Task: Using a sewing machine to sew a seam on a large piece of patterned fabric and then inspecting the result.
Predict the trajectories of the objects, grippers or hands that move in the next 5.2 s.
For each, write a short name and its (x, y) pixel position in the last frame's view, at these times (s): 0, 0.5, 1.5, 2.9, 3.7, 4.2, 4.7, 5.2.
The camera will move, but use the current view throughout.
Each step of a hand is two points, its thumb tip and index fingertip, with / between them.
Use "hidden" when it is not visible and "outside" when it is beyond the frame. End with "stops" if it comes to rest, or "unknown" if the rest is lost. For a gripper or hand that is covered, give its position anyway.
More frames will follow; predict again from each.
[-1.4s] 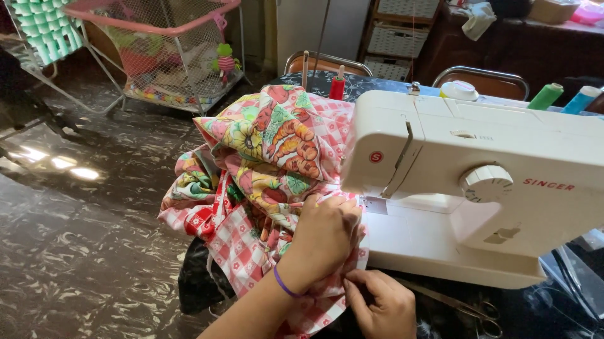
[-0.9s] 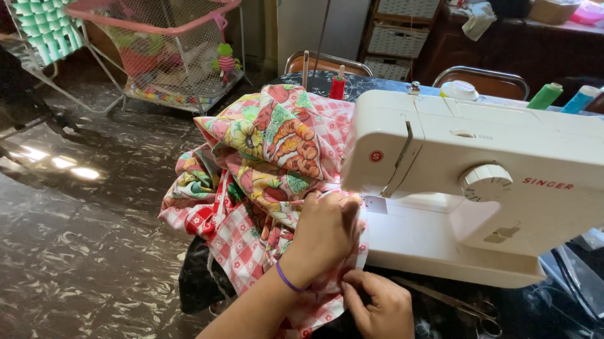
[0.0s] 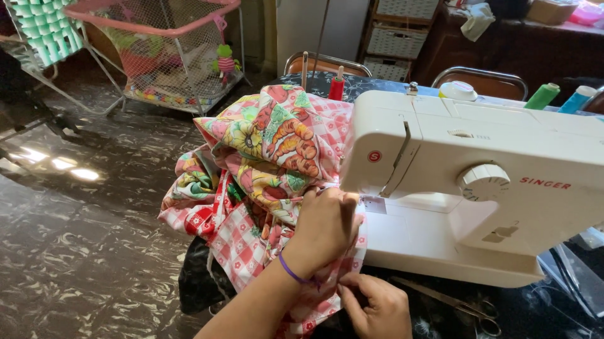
left hand: (362, 215)/(352, 209) (359, 210)/(346, 212) (344, 220)/(345, 231) (348, 220)/(343, 228) (363, 217)/(347, 218) (363, 215)/(349, 217) (363, 213)/(348, 217) (361, 208)/(346, 221)
right hand: (341, 286)/(341, 284) (342, 287)/(341, 283) (359, 284)/(355, 278) (361, 278)/(356, 273) (360, 276)/(355, 271) stops

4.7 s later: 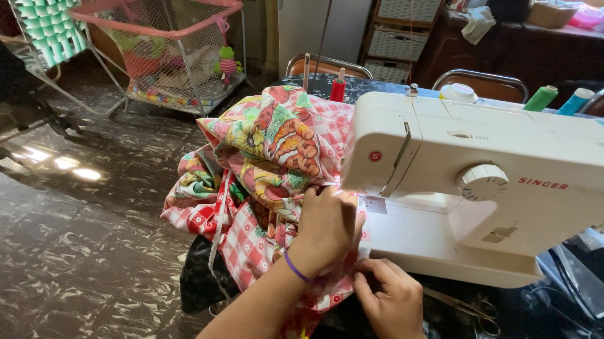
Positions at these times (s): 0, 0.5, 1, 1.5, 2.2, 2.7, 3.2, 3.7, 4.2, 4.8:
left hand: (364, 212)/(349, 217) (361, 208)/(346, 220) (361, 207)/(350, 214) (341, 215)/(345, 219) (351, 220)/(352, 226) (350, 212)/(343, 223) (351, 216)/(348, 221) (350, 212)/(352, 211) (346, 213)/(349, 215) (340, 213)/(342, 221)

